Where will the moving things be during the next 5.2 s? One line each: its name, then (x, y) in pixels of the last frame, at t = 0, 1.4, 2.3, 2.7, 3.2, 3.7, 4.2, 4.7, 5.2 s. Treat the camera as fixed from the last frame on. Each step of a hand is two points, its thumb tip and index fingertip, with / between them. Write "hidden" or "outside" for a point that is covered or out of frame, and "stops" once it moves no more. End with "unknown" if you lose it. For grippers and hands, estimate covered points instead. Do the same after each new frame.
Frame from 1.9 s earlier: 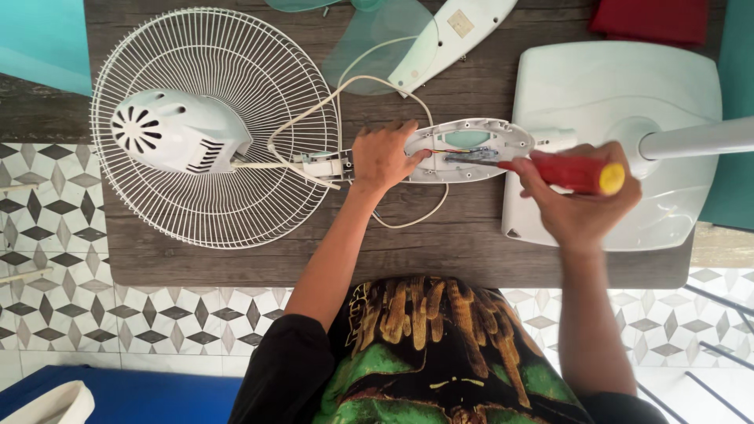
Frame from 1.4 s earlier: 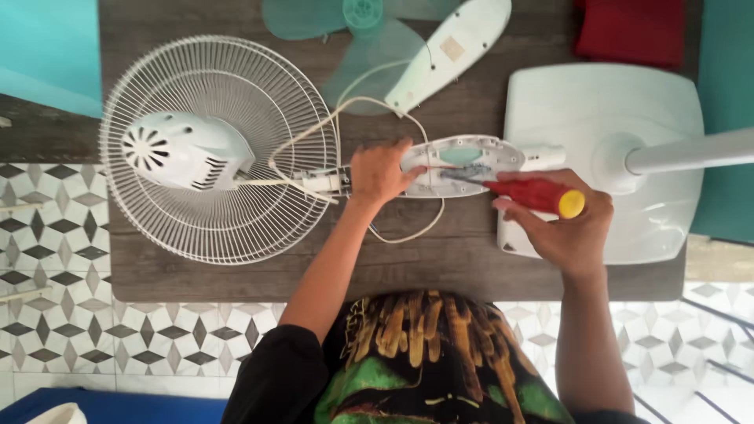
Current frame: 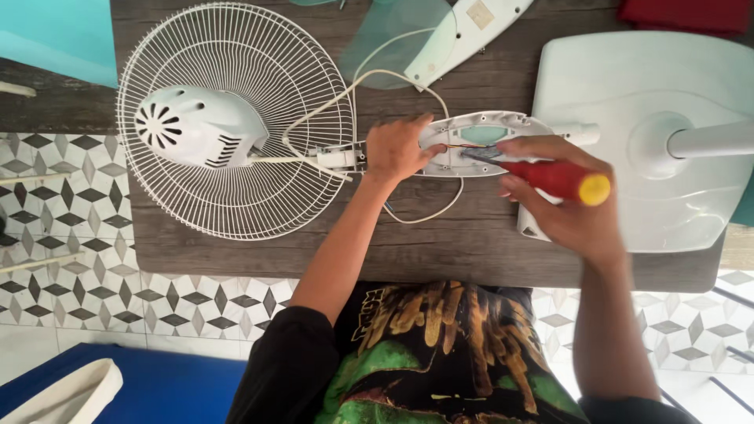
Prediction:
red screwdriver with yellow cap: (544, 175) (552, 185) (654, 213) (613, 204) (569, 195) (568, 193) (534, 185) (528, 193) (551, 184)
white fan head with grille and open neck housing: (336, 157) (334, 161) (322, 160) (335, 168) stops
left hand: (444, 151)/(429, 117) (442, 149)/(426, 116) (421, 147)/(417, 147) (438, 153)/(422, 117) stops
right hand: (507, 182)/(521, 153) (522, 187)/(531, 161) (636, 179)/(680, 196) (601, 174)/(636, 178) (546, 171)/(577, 179) (539, 174)/(571, 175) (498, 187)/(510, 167) (509, 202)/(510, 180) (523, 192)/(542, 157)

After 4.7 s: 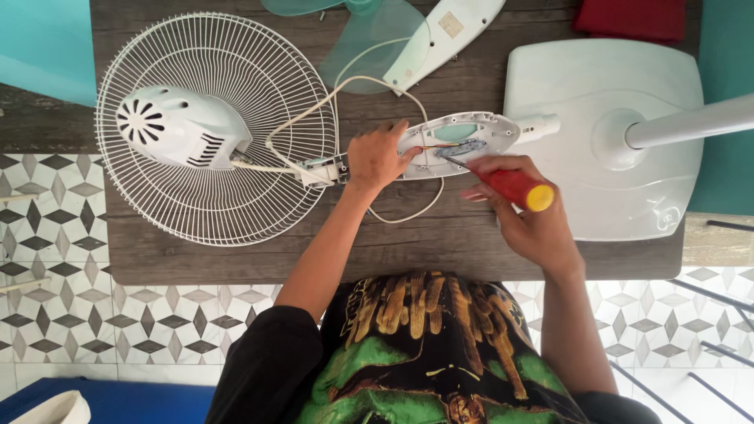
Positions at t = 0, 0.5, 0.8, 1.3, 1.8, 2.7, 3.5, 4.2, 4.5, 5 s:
red screwdriver with yellow cap: (501, 181) (521, 171) (522, 181) (512, 174) (518, 169) (568, 181) (612, 182) (589, 164) (600, 167) (577, 151)
right hand: (484, 191)/(483, 169) (496, 180)/(512, 148) (491, 161)/(519, 169) (492, 190)/(500, 160) (506, 178)/(528, 146) (604, 162)/(616, 174) (637, 164)/(654, 178) (561, 172)/(581, 157) (584, 144)/(601, 153) (557, 163)/(565, 138)

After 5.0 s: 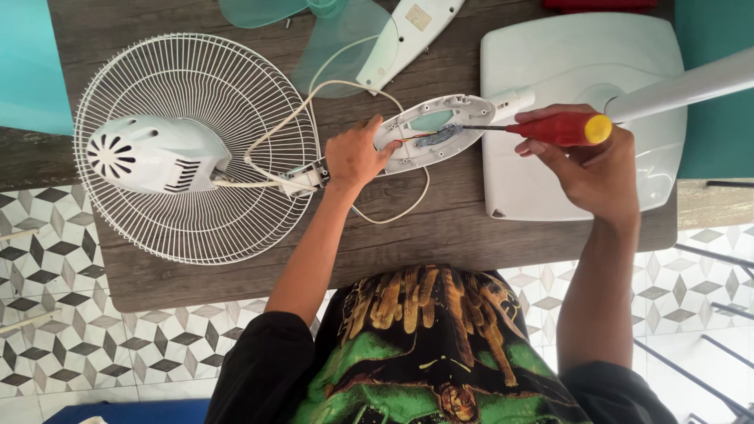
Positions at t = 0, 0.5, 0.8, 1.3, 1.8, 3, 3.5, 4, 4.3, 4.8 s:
red screwdriver with yellow cap: (544, 128) (547, 123) (558, 129) (544, 165) (523, 161) (486, 151) (482, 137) (480, 147) (458, 136) (469, 140)
white fan head with grille and open neck housing: (302, 179) (304, 182) (302, 181) (296, 157) (298, 154) (299, 154) (301, 152) (296, 156) stops
right hand: (527, 143)/(531, 118) (528, 122)/(552, 108) (536, 120)/(564, 113) (528, 161)/(542, 153) (498, 161)/(515, 145) (451, 149)/(467, 143) (478, 155)/(485, 92) (452, 141)/(492, 119) (463, 147)/(472, 112) (473, 124)/(499, 116)

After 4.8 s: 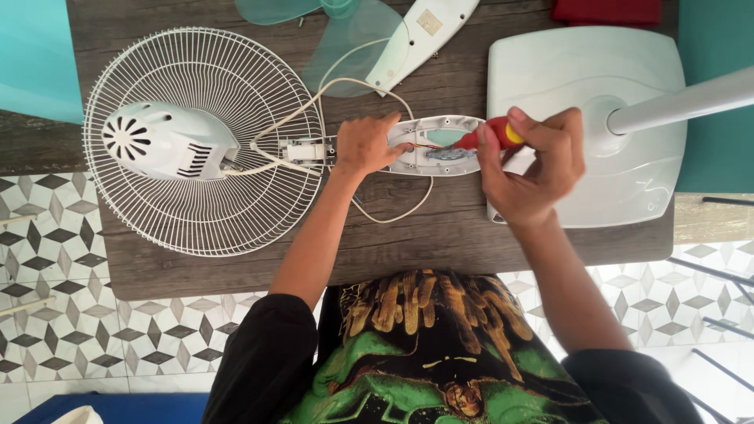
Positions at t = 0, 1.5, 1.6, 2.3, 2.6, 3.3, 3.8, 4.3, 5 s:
red screwdriver with yellow cap: (483, 137) (483, 133) (471, 129) (488, 131) (494, 142) (507, 150) (492, 150) (484, 162) (502, 144)
right hand: (487, 122)/(514, 113) (488, 128)/(510, 100) (481, 131)/(488, 93) (469, 139)/(495, 109) (482, 147)/(505, 111) (491, 132)/(542, 118) (479, 154)/(500, 128) (487, 189)/(478, 152) (474, 142)/(515, 121)

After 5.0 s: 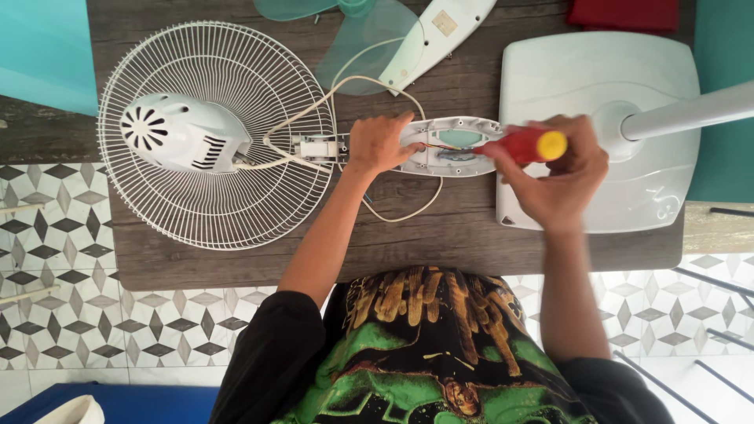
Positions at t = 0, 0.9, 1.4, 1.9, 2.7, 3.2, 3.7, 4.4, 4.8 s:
red screwdriver with yellow cap: (515, 146) (504, 161) (500, 159) (506, 158) (522, 147) (519, 151) (523, 146) (505, 157) (496, 158)
right hand: (487, 143)/(529, 124) (506, 192)/(507, 155) (501, 191)/(504, 155) (500, 192)/(506, 157) (497, 132)/(538, 123) (492, 155)/(534, 128) (495, 147)/(535, 124) (484, 172)/(503, 140) (491, 181)/(498, 144)

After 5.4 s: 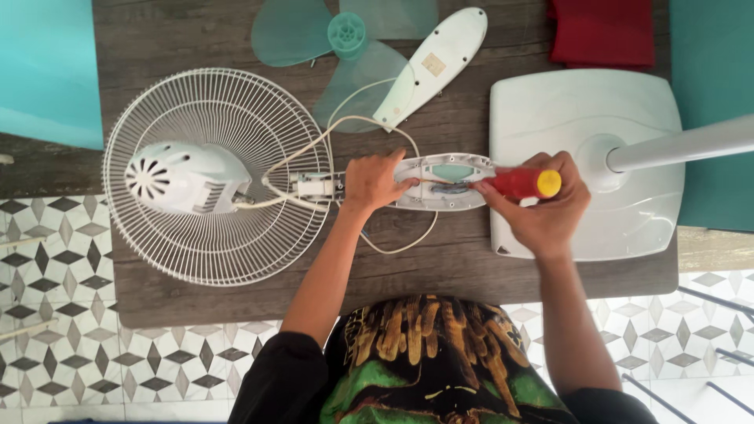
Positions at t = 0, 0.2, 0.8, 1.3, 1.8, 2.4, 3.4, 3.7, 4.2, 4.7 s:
red screwdriver with yellow cap: (510, 184) (550, 167) (517, 80) (498, 77) (518, 78) (554, 102) (554, 113) (509, 72) (475, 58) (543, 105)
white fan head with grille and open neck housing: (315, 187) (313, 192) (315, 204) (315, 207) (316, 205) (318, 203) (308, 216) stops
white oblong plastic cover: (431, 68) (431, 68) (431, 68) (431, 68) (435, 69) (434, 72) (426, 65) (426, 65) (422, 54) (503, 52)
left hand: (418, 185)/(401, 156) (417, 186)/(400, 159) (418, 193)/(401, 172) (418, 195)/(401, 175) (419, 195)/(402, 173) (425, 195)/(405, 171) (427, 190)/(413, 191) (410, 163)/(398, 146) (409, 166)/(389, 138) (409, 172)/(398, 142)
right hand: (479, 180)/(519, 171) (525, 168)/(587, 139) (521, 74)/(549, 68) (491, 69)/(521, 66) (520, 65)/(518, 69) (609, 89)/(582, 101) (616, 103)/(588, 112) (502, 33)/(514, 45) (440, 38)/(468, 35) (548, 43)/(554, 56)

